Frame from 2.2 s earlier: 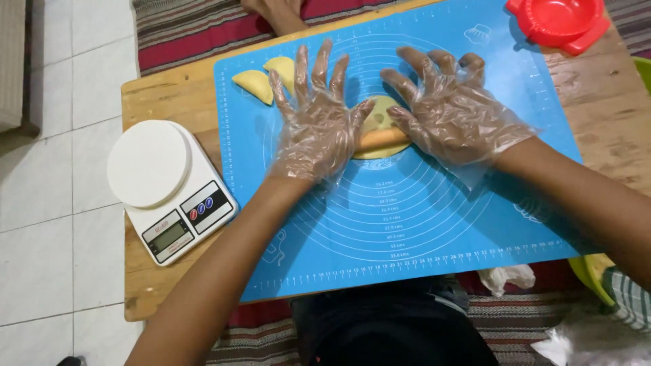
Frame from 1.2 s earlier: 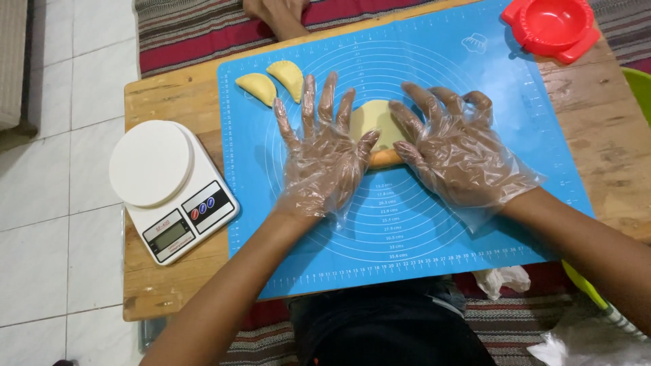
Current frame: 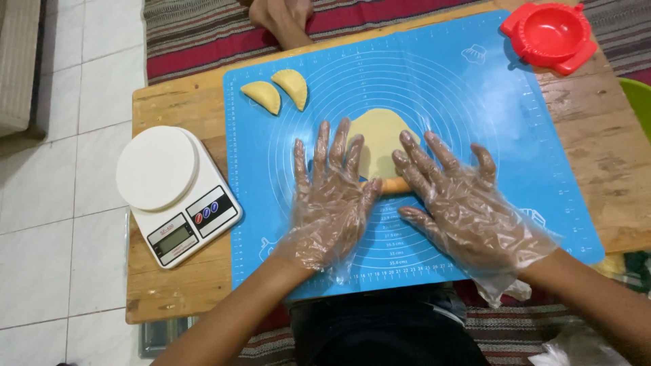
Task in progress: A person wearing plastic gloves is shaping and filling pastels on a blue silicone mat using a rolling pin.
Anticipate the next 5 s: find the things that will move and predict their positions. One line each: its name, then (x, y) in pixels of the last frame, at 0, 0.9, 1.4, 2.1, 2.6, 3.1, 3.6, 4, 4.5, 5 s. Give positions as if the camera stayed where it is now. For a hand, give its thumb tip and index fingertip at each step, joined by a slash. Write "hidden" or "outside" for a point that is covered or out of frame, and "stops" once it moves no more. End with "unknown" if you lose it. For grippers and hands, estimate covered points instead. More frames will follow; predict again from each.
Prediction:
wooden rolling pin: (395, 186) (397, 206) (405, 203) stops
flat yellow dough sheet: (380, 144) (385, 154) (383, 153) (387, 150) (393, 154) (395, 138) (410, 124) (406, 141) (386, 122) (388, 152)
left hand: (379, 180)/(358, 138) (337, 147)/(343, 141) (358, 130)/(350, 130) (382, 134)/(360, 125) (389, 137)/(378, 129) (402, 122)/(388, 106) (373, 77)/(351, 81) (406, 127)/(397, 115) (385, 100)/(377, 93) (363, 135)/(357, 134)
right hand: (405, 209)/(399, 154) (430, 229)/(420, 182) (413, 131)/(403, 102) (414, 123)/(397, 96) (415, 135)/(393, 98) (409, 155)/(399, 132) (412, 120)/(404, 96) (410, 135)/(399, 122) (395, 135)/(388, 108) (407, 150)/(406, 143)

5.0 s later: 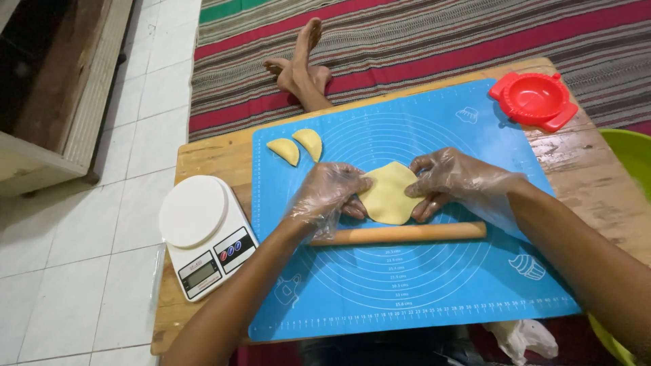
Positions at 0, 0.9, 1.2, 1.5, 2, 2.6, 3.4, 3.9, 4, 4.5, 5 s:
wooden rolling pin: (398, 234) (398, 234) (398, 234) (390, 232) (389, 190) (390, 194) (386, 198) (387, 205) (387, 207) (392, 215) (394, 221)
left hand: (368, 179)/(364, 178) (354, 175)/(353, 177) (363, 179)/(352, 170) (387, 196)/(391, 184) (381, 157)/(377, 150) (378, 168)/(365, 140) (384, 179)/(365, 146) (385, 194)/(366, 154) (386, 195)/(367, 155) (390, 208)/(373, 170) (395, 219)/(378, 178)
right hand: (407, 191)/(407, 185) (404, 175)/(407, 171) (416, 235)/(420, 209) (435, 243)/(428, 233) (439, 196)/(432, 178) (392, 164)/(394, 148) (396, 179)/(389, 150) (404, 191)/(397, 155) (405, 193)/(398, 157) (415, 212)/(401, 170) (415, 224)/(405, 183)

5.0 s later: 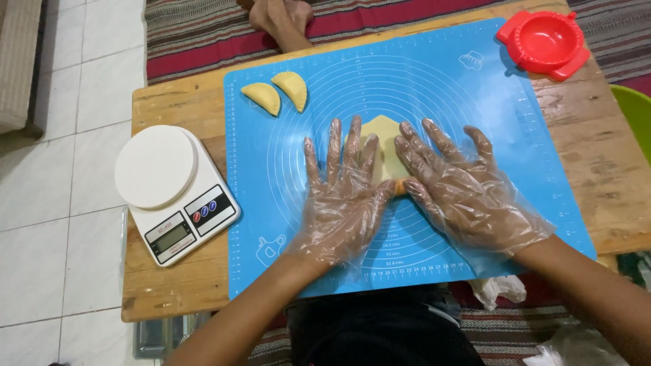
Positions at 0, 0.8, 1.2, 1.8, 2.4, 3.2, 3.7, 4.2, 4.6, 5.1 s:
wooden rolling pin: (396, 188) (405, 223) (386, 196) (391, 156) (385, 128) (381, 105) (373, 93) (365, 91) (365, 92) (371, 93)
flat yellow dough sheet: (384, 155) (384, 155) (384, 155) (384, 155) (384, 155) (384, 155) (384, 155) (384, 155) (390, 147) (400, 148)
left hand: (392, 184)/(372, 136) (387, 252)/(370, 184) (364, 197)/(341, 153) (380, 134)/(350, 103) (378, 94)/(341, 56) (368, 55)/(335, 18) (364, 18)/(342, 15) (352, 121)/(335, 128) (354, 125)/(345, 119) (373, 124)/(359, 122)
right hand: (413, 189)/(403, 143) (432, 241)/(424, 196) (417, 193)/(414, 178) (407, 165)/(406, 148) (385, 89)/(394, 46) (383, 34)/(391, 4) outside (384, 87)/(383, 58) (405, 97)/(408, 73) (414, 102)/(410, 83)

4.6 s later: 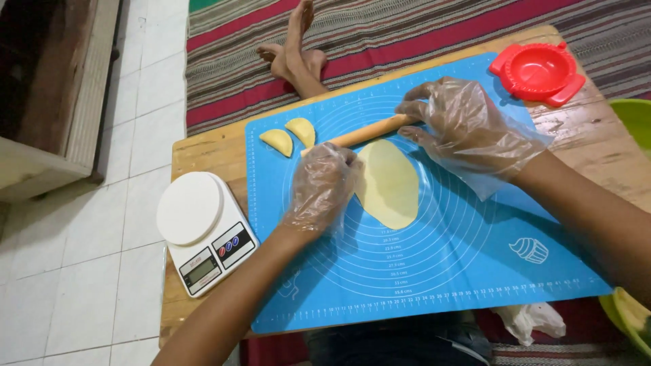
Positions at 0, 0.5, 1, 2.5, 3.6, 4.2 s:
flat yellow dough sheet: (387, 184) (396, 184) (400, 190) (381, 185) (370, 188) (370, 188)
left hand: (360, 162)/(353, 158) (378, 161)/(366, 159) (392, 165)/(389, 148) (350, 187)/(343, 178) (345, 179)/(341, 176) (358, 194)/(360, 184)
right hand: (406, 135)/(407, 113) (414, 139)/(408, 122) (401, 177)/(384, 151) (402, 160)/(397, 160) (398, 168)/(393, 161) (391, 193)/(378, 173)

